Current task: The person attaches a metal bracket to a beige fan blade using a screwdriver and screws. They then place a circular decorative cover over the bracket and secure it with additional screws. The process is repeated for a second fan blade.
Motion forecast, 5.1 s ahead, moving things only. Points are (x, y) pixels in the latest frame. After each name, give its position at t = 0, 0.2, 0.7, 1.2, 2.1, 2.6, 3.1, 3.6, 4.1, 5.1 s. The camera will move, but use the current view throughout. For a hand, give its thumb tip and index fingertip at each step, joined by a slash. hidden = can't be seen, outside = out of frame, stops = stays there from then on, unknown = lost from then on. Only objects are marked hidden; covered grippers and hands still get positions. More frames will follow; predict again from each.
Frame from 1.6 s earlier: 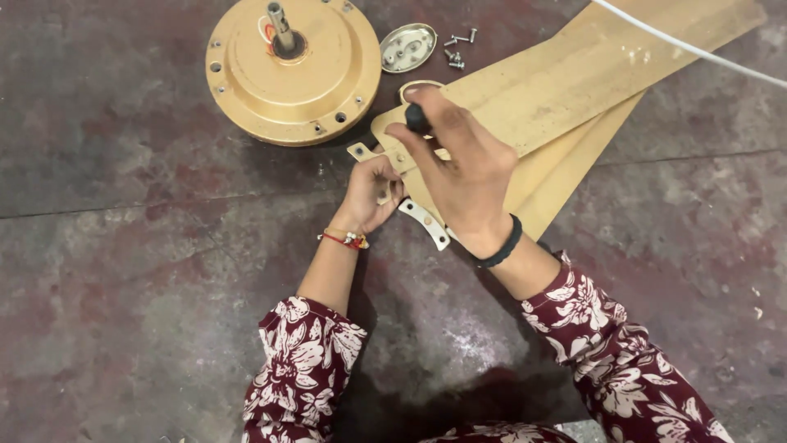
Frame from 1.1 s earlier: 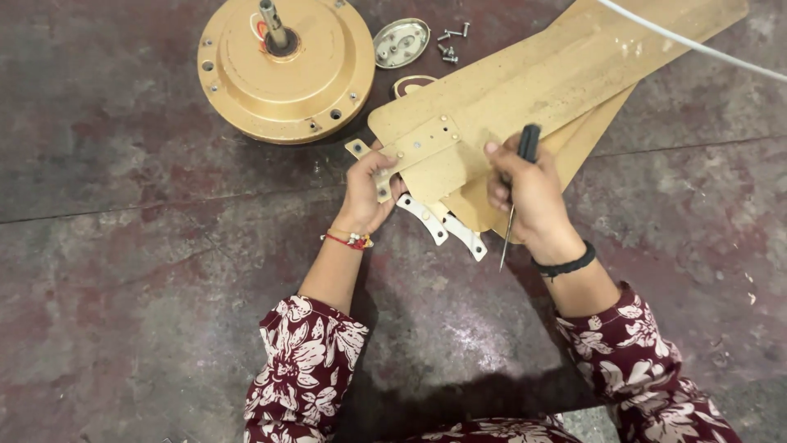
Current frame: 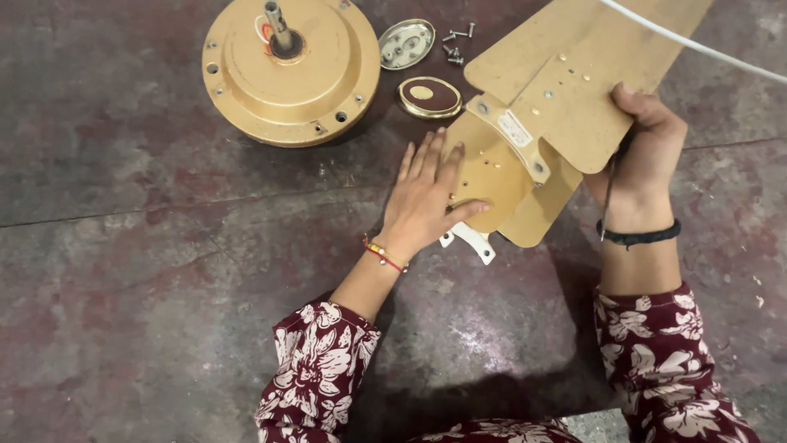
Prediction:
black-handled screwdriver: (611, 178) (607, 175) (569, 150) (564, 175) (562, 121) (547, 148) (577, 139) (594, 130) (576, 104) (477, 38)
beige fan blade with labelled bracket: (590, 62) (585, 52) (565, 56) (556, 63) outside stops
beige fan blade: (498, 178) (506, 189) (660, 124) (669, 135) (679, 145) (679, 145) (704, 136) (739, 148) (701, 94) (593, 44)
left hand: (487, 204)/(455, 141) (494, 210)/(482, 150) (517, 235)/(526, 186) (513, 225)/(516, 193) (455, 166)/(439, 127) (480, 178)/(482, 166) (517, 217)/(496, 170) (553, 256)/(555, 233) (523, 225)/(526, 215) (450, 143)/(441, 148)
right hand: (625, 97)/(606, 83) (607, 72)/(585, 51) (559, 90)/(557, 61) (530, 88)/(538, 111) (544, 125)/(542, 108) (516, 148)/(529, 129) (550, 134)/(549, 130) (565, 125)/(564, 118) (546, 85)/(554, 73) (454, 45)/(456, 31)

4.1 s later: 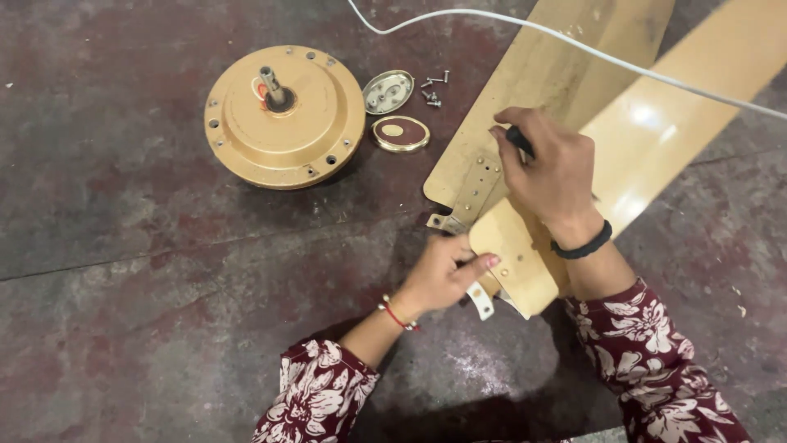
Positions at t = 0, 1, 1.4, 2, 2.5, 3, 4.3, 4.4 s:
black-handled screwdriver: (526, 145) (436, 90) (394, 87) (399, 82) (459, 133) (462, 148) (517, 203) (518, 205)
beige fan blade: (646, 129) (540, 89) (533, 84) (527, 91) (525, 93) (533, 80) (540, 105) (536, 105)
maroon and gold oval cover: (401, 133) (401, 133) (401, 133) (401, 133) (394, 125) (434, 151) (473, 211) (476, 217)
left hand: (495, 259)/(499, 249) (420, 184)/(415, 188) (426, 184)/(408, 201) (423, 187)/(409, 200) (423, 188)/(415, 193) (411, 189)/(417, 174) (422, 211)/(433, 194) (425, 211)/(433, 199)
right hand: (497, 129)/(503, 119) (416, 97)/(417, 85) (386, 99)/(386, 80) (379, 79)/(383, 66) (380, 154)/(395, 105) (441, 186)/(423, 122) (483, 197)/(485, 193) (483, 206)/(483, 198)

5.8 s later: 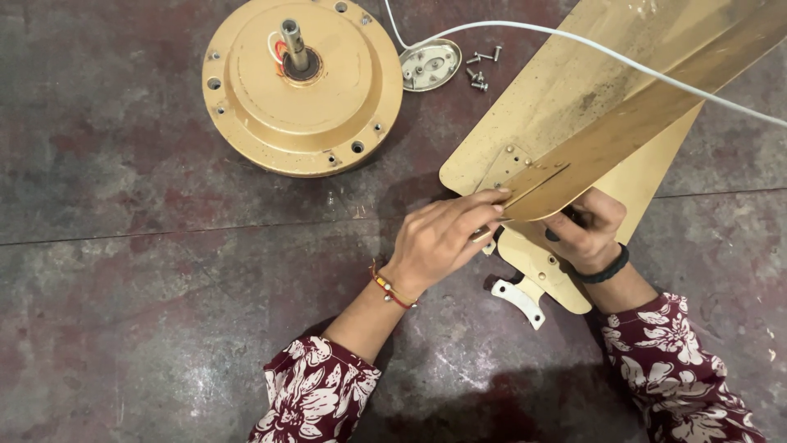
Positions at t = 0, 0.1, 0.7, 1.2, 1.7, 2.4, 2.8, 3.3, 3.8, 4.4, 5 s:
black-handled screwdriver: (563, 223) (560, 224) (572, 217) (582, 210) (570, 198) (589, 207) (615, 212) stops
beige fan blade: (637, 108) (638, 109) (640, 120) (642, 125) (643, 116) (642, 114) (641, 113) (643, 114) (643, 114) (644, 116) (636, 118)
left hand: (497, 227)/(492, 207) (497, 225)/(488, 210) (487, 221)/(478, 219) (488, 224)/(480, 198) (487, 211)/(472, 189) (486, 213)/(479, 193) (484, 210)/(476, 195) (486, 213)/(477, 197) (484, 212)/(475, 197) (489, 218)/(477, 199) (479, 211)/(476, 204)
right hand: (527, 201)/(533, 198) (528, 202)/(531, 193) (519, 202)/(579, 184) (537, 191)/(586, 183) (538, 184)/(562, 181) (521, 185)/(575, 164) (521, 188)/(549, 183) (522, 198)/(535, 200) (531, 185)/(544, 190) (535, 191)/(546, 195) (531, 191)/(572, 185)

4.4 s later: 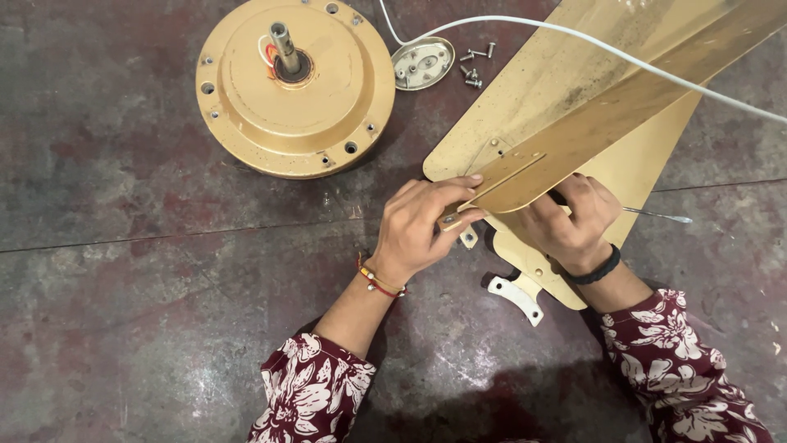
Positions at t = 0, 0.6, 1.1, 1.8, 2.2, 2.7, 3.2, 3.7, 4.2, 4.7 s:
black-handled screwdriver: (603, 206) (604, 208) (585, 202) (624, 104) (607, 116) (560, 159) (526, 173) (512, 183) (549, 229) (536, 183)
beige fan blade: (625, 105) (618, 107) (611, 108) (591, 44) (596, 42) (576, 45) (578, 55) (594, 64) (588, 68) (586, 67)
maroon and gold oval cover: hidden hidden hidden (474, 127) (479, 129) (463, 120) (481, 129) (494, 152) (523, 172) (504, 158)
left hand: (477, 211)/(464, 193) (467, 205)/(463, 198) (459, 199)/(446, 171) (447, 164)/(420, 140) (449, 163)/(424, 149) (444, 161)/(426, 147) (460, 173)/(435, 149) (444, 173)/(447, 160) (445, 173)/(446, 160) (454, 181)/(456, 165)
right hand: (524, 184)/(533, 187) (520, 184)/(557, 176) (528, 190)/(583, 174) (487, 146)/(478, 45) (489, 148)/(486, 53) (492, 125)/(516, 112) (462, 167)/(506, 83) (477, 174)/(528, 128) (506, 219)/(531, 130) (505, 156)/(513, 147)

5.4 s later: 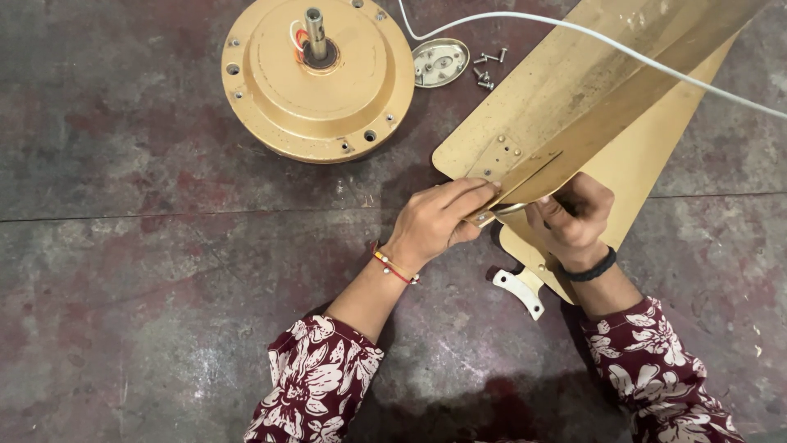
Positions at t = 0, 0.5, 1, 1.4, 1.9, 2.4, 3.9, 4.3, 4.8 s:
black-handled screwdriver: (563, 203) (566, 203) (562, 200) (554, 201) (542, 203) (538, 208) (577, 220) (566, 208) (556, 212)
beige fan blade: (615, 101) (615, 101) (613, 96) (593, 75) (587, 71) (590, 75) (609, 110) stops
maroon and gold oval cover: (516, 206) (514, 207) (510, 201) (487, 151) (483, 143) (485, 146) hidden hidden hidden
left hand: (483, 221)/(493, 186) (488, 227)/(494, 188) (497, 217)/(487, 187) (474, 175)/(454, 165) (459, 163)/(449, 168) (465, 168)/(447, 166) (462, 194)/(434, 155) (448, 219)/(459, 174) (437, 218)/(452, 163)
right hand: (532, 180)/(536, 181) (531, 178)/(536, 177) (518, 181)/(536, 186) (517, 171)/(502, 154) (528, 184)/(497, 150) (525, 196)/(500, 159) (543, 193)/(544, 192) (516, 196)/(524, 191) (486, 227)/(503, 218)

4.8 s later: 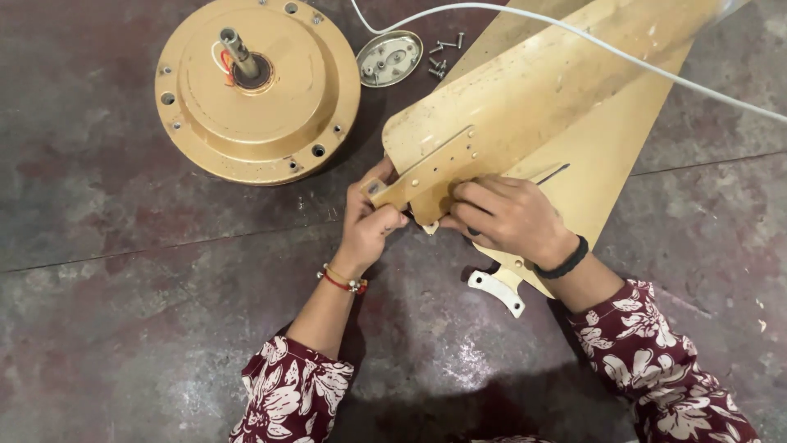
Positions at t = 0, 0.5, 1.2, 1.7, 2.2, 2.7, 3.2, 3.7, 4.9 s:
black-handled screwdriver: (514, 197) (511, 199) (510, 66) (466, 46) (483, 137) (475, 162) (475, 170) (551, 150) (492, 145)
beige fan blade: (559, 86) (567, 94) (582, 74) (559, 70) (554, 75) (545, 83) (546, 86) (547, 85) (549, 76)
small silver screw: hidden hidden hidden hidden (431, 144) (433, 160) (432, 165) (432, 160) (413, 167)
left hand: (398, 216)/(409, 157) (393, 202)/(396, 163) (406, 187)/(404, 150) stops
right hand: (445, 220)/(460, 209) (444, 223)/(461, 214) (450, 68)/(451, 56) (420, 47)/(439, 16) (446, 144)/(445, 135) (444, 161)/(441, 155) (439, 167)/(436, 156) (571, 140)/(584, 121) (518, 133)/(524, 98)

